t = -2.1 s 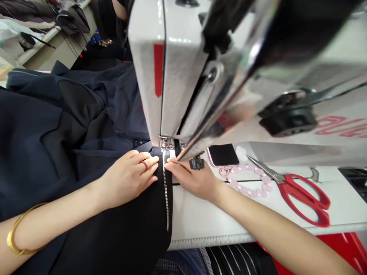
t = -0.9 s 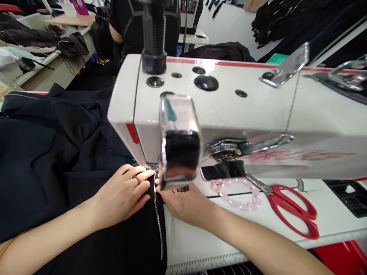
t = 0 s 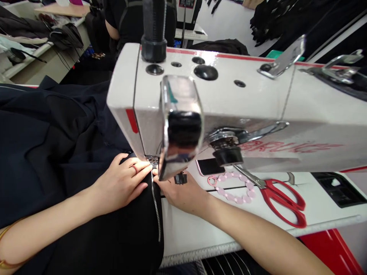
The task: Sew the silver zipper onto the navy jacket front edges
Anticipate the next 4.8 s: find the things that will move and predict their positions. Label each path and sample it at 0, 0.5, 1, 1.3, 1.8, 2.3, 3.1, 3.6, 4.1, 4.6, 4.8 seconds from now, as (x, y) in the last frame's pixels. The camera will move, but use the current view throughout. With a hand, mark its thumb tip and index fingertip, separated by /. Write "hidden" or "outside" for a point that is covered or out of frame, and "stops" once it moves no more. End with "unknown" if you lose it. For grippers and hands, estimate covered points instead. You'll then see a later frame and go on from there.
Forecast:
navy jacket: (75, 157) (76, 155) (77, 156) (77, 155) (77, 155) (78, 153) (64, 177) (26, 206) outside outside outside
silver zipper: (157, 205) (157, 203) (157, 203) (157, 204) (157, 206) (158, 208) (161, 222) (153, 226) (153, 241) (146, 258) (146, 262)
left hand: (145, 181)/(152, 170) (145, 177)/(147, 170) (145, 176)/(148, 168) (146, 176)/(149, 166) (145, 177)/(150, 167) (146, 176)/(150, 167) (147, 224)/(150, 210) outside outside outside outside
right hand: (162, 180)/(158, 184) (161, 177)/(160, 184) (162, 177)/(160, 183) (162, 179)/(160, 182) (163, 179)/(158, 182) (163, 179)/(158, 182) (156, 182)/(156, 177) outside outside outside outside

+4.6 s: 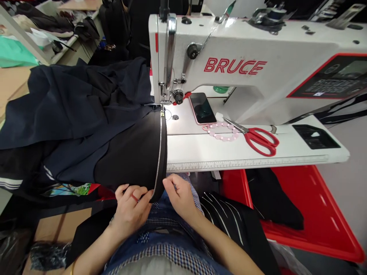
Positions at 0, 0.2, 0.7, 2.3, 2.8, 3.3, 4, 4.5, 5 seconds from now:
navy jacket: (89, 126) (90, 125) (91, 123) (85, 131) (90, 127) (92, 122) (93, 123) (92, 113) (92, 125)
silver zipper: (160, 157) (160, 156) (161, 149) (158, 154) (157, 155) (161, 153) stops
left hand: (148, 197)/(153, 193) (150, 195)/(155, 192) (154, 180)/(155, 172) (113, 199)/(128, 195) (156, 153)/(160, 135) (138, 125)/(144, 117) (154, 127)/(154, 114) (148, 118)/(152, 112) (155, 143)/(152, 124)
right hand: (165, 179)/(167, 190) (173, 173)/(165, 171) (164, 186)/(154, 183) (158, 188)/(150, 187) (156, 197)/(147, 194) (159, 192)/(153, 190) (161, 198)/(153, 197) (159, 197)/(153, 197) (163, 199)/(155, 198)

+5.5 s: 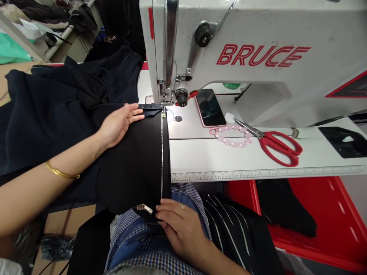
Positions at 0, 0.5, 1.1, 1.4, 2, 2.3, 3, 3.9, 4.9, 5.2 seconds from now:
navy jacket: (83, 130) (83, 127) (87, 125) (90, 121) (92, 128) (98, 123) (87, 122) (84, 124) (98, 124) (92, 114)
silver zipper: (162, 164) (162, 163) (163, 163) (163, 162) (163, 163) (163, 159) (164, 151) (164, 152) (159, 148) (161, 152)
left hand: (129, 104)/(142, 108) (114, 94)/(135, 105) (157, 121)/(160, 115) (154, 100)/(154, 105) (157, 139)/(164, 128) (158, 135)/(165, 125) (149, 153)/(149, 132) (156, 155)/(155, 129) (157, 101)/(160, 106) (156, 146)/(161, 132)
right hand: (162, 219)/(155, 217) (161, 219)/(155, 217) (163, 217)/(155, 216) (162, 217)/(156, 214) (162, 217)/(156, 217) (163, 210)/(159, 209) (165, 193)/(158, 192) (164, 198)/(158, 196) (155, 191)/(150, 190) (158, 194)/(152, 195)

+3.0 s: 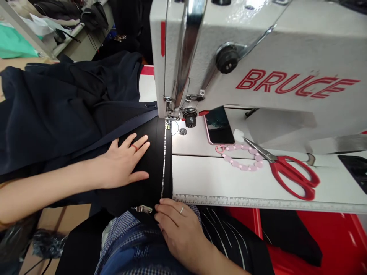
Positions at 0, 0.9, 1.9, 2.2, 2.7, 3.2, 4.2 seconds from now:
navy jacket: (83, 134) (79, 136) (95, 136) (89, 126) (86, 128) (95, 129) (109, 121)
left hand: (148, 168)/(150, 143) (155, 171)/(156, 142) (162, 111)/(164, 115) (156, 162)/(162, 146) (144, 175)/(144, 168) (161, 160)/(161, 135) (160, 151)/(167, 140)
right hand: (161, 219)/(153, 216) (159, 227)/(153, 222) (150, 219)/(144, 217) (153, 223)/(147, 222) (156, 225)/(148, 225) (159, 226)/(152, 224) (159, 210)/(155, 207)

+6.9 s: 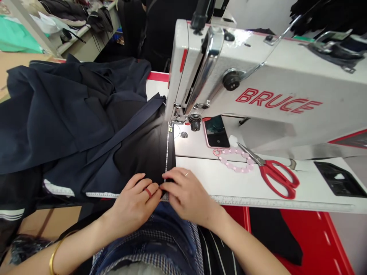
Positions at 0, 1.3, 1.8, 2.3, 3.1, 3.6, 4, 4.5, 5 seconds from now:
navy jacket: (89, 130) (42, 93) (67, 124) (78, 143) (93, 134) (88, 137) (84, 135) (81, 144) (77, 142)
silver zipper: (167, 157) (151, 158) (161, 163) (153, 167) (159, 163) (163, 149) (163, 153) (163, 159) (165, 158)
left hand: (156, 198)/(162, 193) (23, 65)/outside unknown
right hand: (170, 186)/(161, 183) (141, 187)/(130, 183) (145, 204)/(135, 196) (132, 214)/(126, 211) (166, 191)/(157, 186) (160, 171)/(159, 171) (164, 173)/(164, 176) (179, 162)/(167, 161) (175, 168)/(174, 173)

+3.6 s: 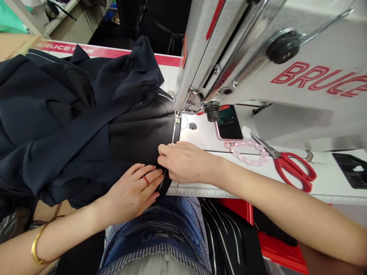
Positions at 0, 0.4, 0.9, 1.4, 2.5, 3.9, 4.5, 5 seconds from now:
navy jacket: (89, 130) (85, 128) (82, 138) (77, 137) (69, 146) (77, 131) (87, 129) (96, 127)
silver zipper: (173, 142) (172, 147) (172, 153) (175, 153) (154, 167) (139, 171) (174, 161) (174, 160)
left hand: (158, 193)/(165, 177) (159, 190)/(164, 171) (158, 194)/(169, 179) (173, 194)/(173, 180) (160, 176)/(159, 171) (168, 142)/(152, 148) (177, 165)/(173, 163) (178, 159)/(173, 157)
right hand: (169, 166)/(168, 166) (174, 168)/(174, 171) (191, 156)/(177, 155) (187, 164)/(185, 169) (169, 161)/(161, 157) (166, 195)/(164, 209) (182, 175)/(177, 172) (185, 166)/(179, 167)

